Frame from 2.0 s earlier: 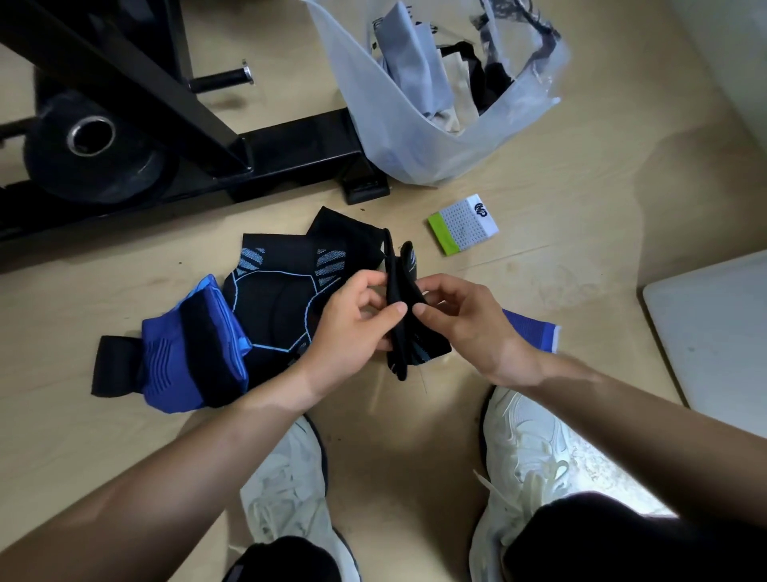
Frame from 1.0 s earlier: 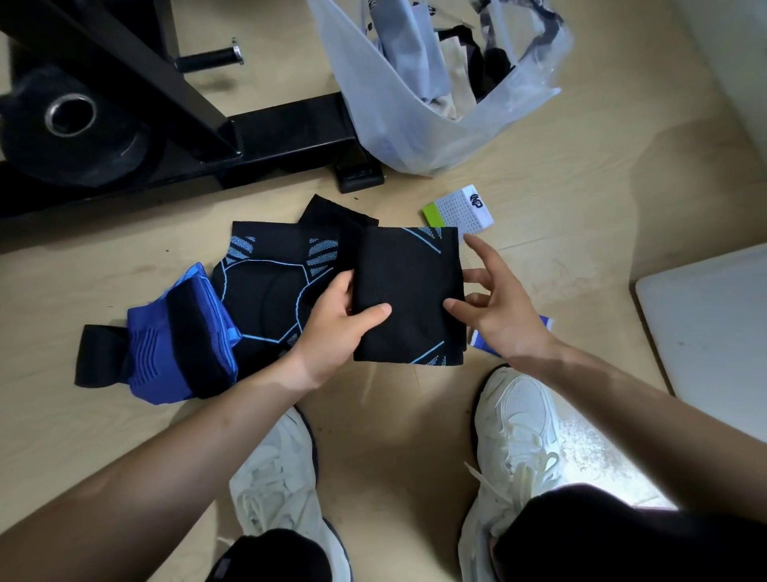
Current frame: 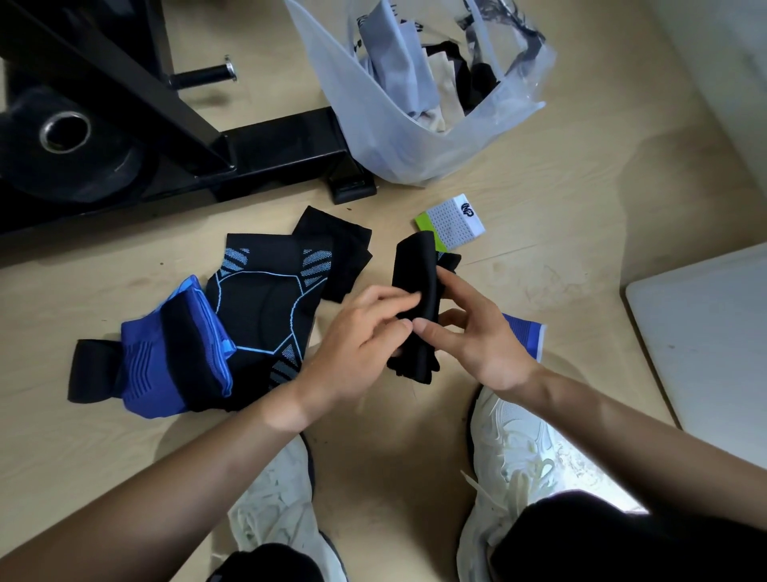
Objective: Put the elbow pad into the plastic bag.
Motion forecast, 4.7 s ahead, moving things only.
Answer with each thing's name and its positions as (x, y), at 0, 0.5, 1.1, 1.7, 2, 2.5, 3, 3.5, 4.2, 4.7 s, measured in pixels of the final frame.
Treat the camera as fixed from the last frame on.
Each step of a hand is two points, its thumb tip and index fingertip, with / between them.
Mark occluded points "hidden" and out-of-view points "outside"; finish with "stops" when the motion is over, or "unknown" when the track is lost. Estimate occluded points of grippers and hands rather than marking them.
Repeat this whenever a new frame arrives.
black sleeve with light blue pattern: (418, 306) (418, 297) outside (382, 32) (392, 70) (386, 91) stops
blue wristband with white edges: (520, 336) (520, 336) (520, 336) (520, 336) (520, 336) (520, 336) (502, 346) (446, 320) (397, 306) (401, 307)
translucent plastic bag: (422, 89) (422, 89) (422, 89) (416, 59) (420, 64) (415, 90) stops
left hand: (402, 315)/(418, 295) (424, 326)/(410, 249) (356, 93)/(339, 27) (330, 55)/outside (346, 59)/outside (339, 193)/(311, 99) (315, 325)/(296, 281) (305, 311)/(299, 296) (398, 320)/(398, 298) (388, 299)/(387, 300)
right hand: (413, 320)/(423, 265) (437, 312)/(436, 241) (583, 98)/(482, 20) (391, 91)/outside (392, 127)/(398, 58) (452, 194)/(445, 199) (488, 343)/(462, 318) (454, 300)/(460, 293) (423, 287)/(412, 285) (410, 308)/(401, 293)

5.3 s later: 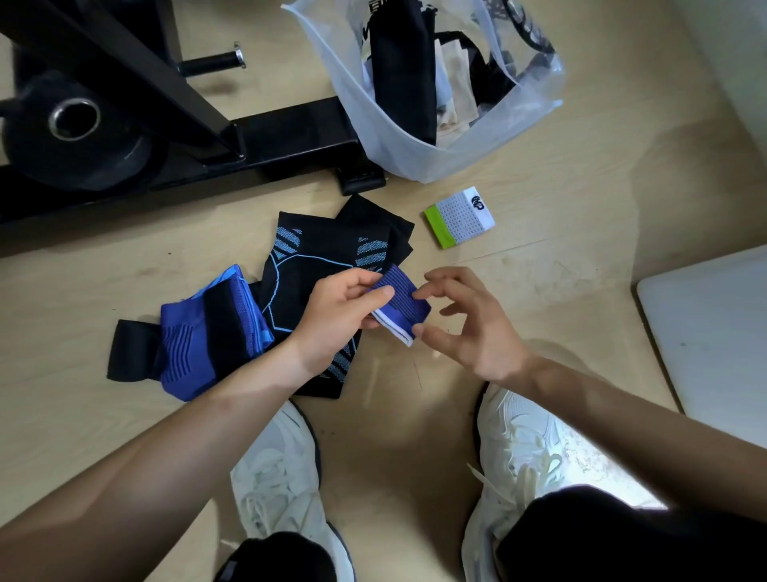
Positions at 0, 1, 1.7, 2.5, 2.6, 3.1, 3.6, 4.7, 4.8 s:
blue wristband with white edges: (398, 305) (408, 75) (392, 65) (389, 55) stops
gray and green wristband: (460, 217) (460, 217) (460, 217) (460, 217) (452, 216) (433, 237) (400, 303) stops
translucent plastic bag: (428, 84) (428, 84) (423, 61) (437, 93) stops
left hand: (386, 291)/(390, 285) (367, 57)/(345, 3) (351, 67)/outside (365, 313)/(360, 282) (364, 320)/(359, 290) (366, 311)/(358, 278) (400, 299)/(391, 284) (403, 315)/(405, 290) (408, 320)/(411, 297)
right hand: (415, 329)/(414, 295) (430, 89)/(403, 38) (395, 98)/(382, 39) (457, 264)/(457, 226) (455, 267)/(453, 228) (453, 241)/(448, 243) (416, 297)/(411, 291) (419, 275)/(413, 300) (416, 281)/(416, 300)

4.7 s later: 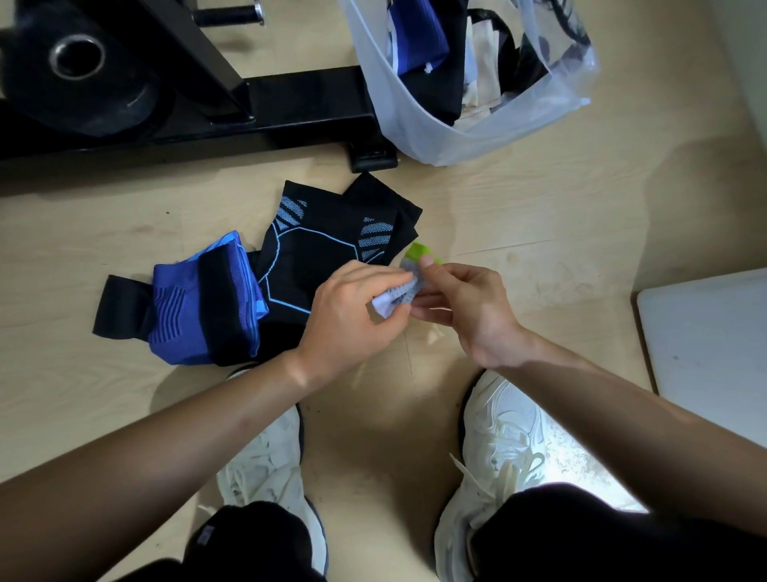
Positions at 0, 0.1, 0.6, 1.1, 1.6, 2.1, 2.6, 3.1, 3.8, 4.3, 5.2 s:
gray and green wristband: (404, 283) (406, 285) (414, 278) (488, 184) (426, 33) (410, 31) (388, 56) stops
black sleeve with light blue pattern: (314, 264) (314, 264) (314, 264) (314, 264) (314, 264) (314, 264) (314, 264) (314, 264) (347, 271) (382, 246) (379, 278)
translucent plastic bag: (467, 74) (467, 74) (467, 74) (467, 74) (461, 35) (455, 12) (438, 75) stops
left hand: (403, 299)/(408, 273) (408, 305)/(413, 281) (414, 309)/(421, 255) (422, 204)/(434, 148) (385, 10)/outside outside (385, 69)/outside (348, 309)/(333, 277) (337, 270)/(337, 273) (315, 248)/(313, 232) (322, 242)/(317, 239)
right hand: (424, 260)/(415, 286) (420, 266)/(417, 285) (430, 269)/(437, 247) (498, 220)/(489, 163) (434, 54)/outside (400, 54)/(402, 12) (461, 68)/(443, 66) (388, 282)/(390, 275) (388, 266)/(394, 251) (455, 239)/(463, 243) (443, 271)/(446, 255)

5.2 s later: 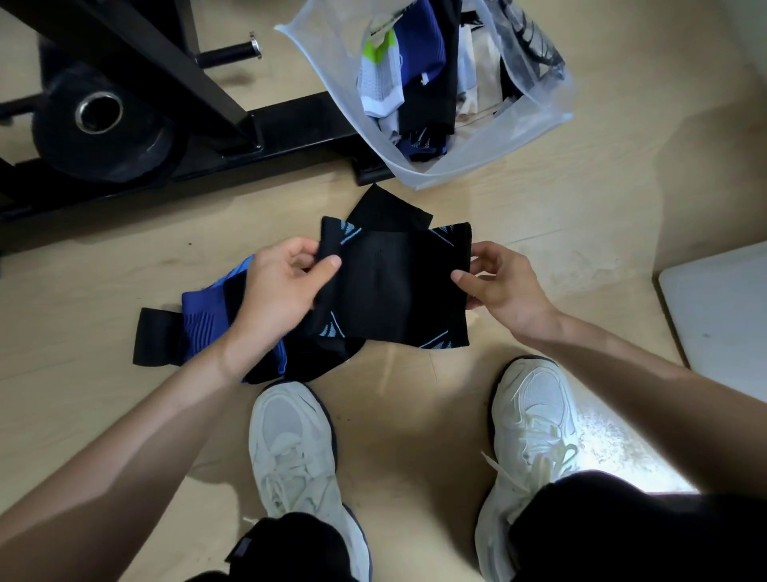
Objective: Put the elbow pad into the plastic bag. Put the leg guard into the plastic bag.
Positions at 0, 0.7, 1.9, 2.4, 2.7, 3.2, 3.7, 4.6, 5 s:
black sleeve with light blue pattern: (393, 286) (408, 300) (420, 301) (417, 308) (415, 301) (425, 303) (431, 308) (527, 145) (414, 77)
left hand: (336, 257)/(331, 255) (400, 300)/(403, 279) (392, 308)/(368, 256) (398, 325)/(390, 265) (399, 335)/(385, 254) (419, 328)/(417, 258) (408, 321)/(409, 270) (371, 153)/(370, 112) (356, 84)/outside
right hand: (455, 273)/(457, 256) (415, 292)/(417, 273) (466, 289)/(473, 239) (443, 331)/(445, 265) (437, 316)/(440, 259) (422, 319)/(426, 262) (447, 309)/(445, 248) (580, 173)/(511, 96) (447, 86)/(413, 31)

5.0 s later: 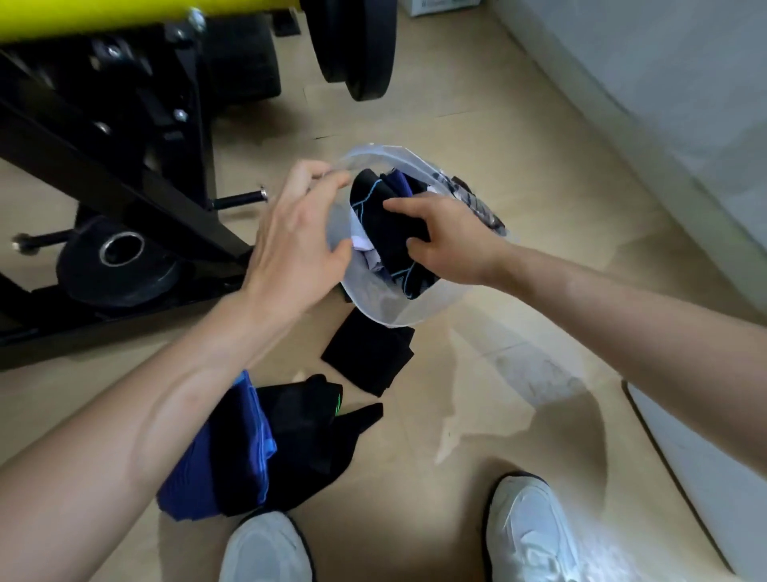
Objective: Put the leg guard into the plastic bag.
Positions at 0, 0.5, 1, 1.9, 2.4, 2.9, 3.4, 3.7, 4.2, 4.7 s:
black sleeve with light blue pattern: (391, 234) (386, 211) (377, 232) stops
black pad with green stripes: (300, 426) (300, 426) (300, 426) (362, 407) (377, 399) (343, 397) (341, 396) (337, 387) (355, 423) (364, 414)
black ankle sleeve: (336, 446) (336, 446) (336, 446) (363, 470) (368, 485) (438, 514) stops
translucent plastic bag: (410, 234) (414, 214) (409, 241) stops
left hand: (345, 243)/(347, 178) (340, 219)/(352, 131) (317, 360)/(318, 323) (347, 404)/(351, 377) (385, 434)/(367, 377) (283, 362)/(287, 381) (298, 392)/(288, 376) (265, 377)/(257, 364) (306, 418)/(283, 400) (330, 414)/(317, 389)
right hand: (418, 241)/(389, 202) (377, 245)/(391, 198) (407, 342)/(409, 353) (379, 396)/(374, 391) (409, 408)/(394, 386) (434, 428)/(431, 402) (410, 394)/(411, 360) (403, 369)/(409, 371) (427, 435)/(425, 365) (412, 420)/(415, 365)

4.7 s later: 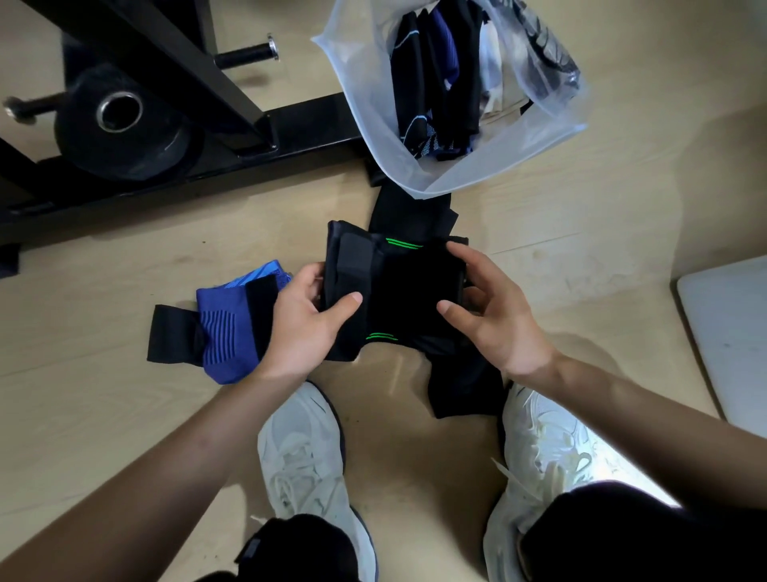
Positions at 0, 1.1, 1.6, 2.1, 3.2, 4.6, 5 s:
black pad with green stripes: (393, 292) (428, 306) (431, 314) (446, 307) (471, 117) (411, 103) (411, 103)
black ankle sleeve: (465, 379) (465, 379) (465, 379) (465, 379) (465, 379) (465, 379) (435, 347)
blue pad with black strap: (243, 324) (243, 324) (243, 324) (243, 324) (243, 324) (243, 324) (271, 311)
translucent plastic bag: (452, 91) (452, 91) (452, 91) (452, 91) (434, 74) (451, 109) (451, 109)
left hand: (356, 295)/(342, 269) (393, 313)/(392, 300) (408, 328)/(396, 289) (437, 346)/(444, 323) (400, 159)/(377, 89) (322, 325)/(294, 292) (303, 320)/(300, 297)
right hand: (442, 304)/(450, 247) (461, 302)/(456, 254) (444, 330)/(452, 271) (455, 312)/(461, 260) (493, 133)/(462, 38) (434, 346)/(427, 306) (449, 314)/(449, 303)

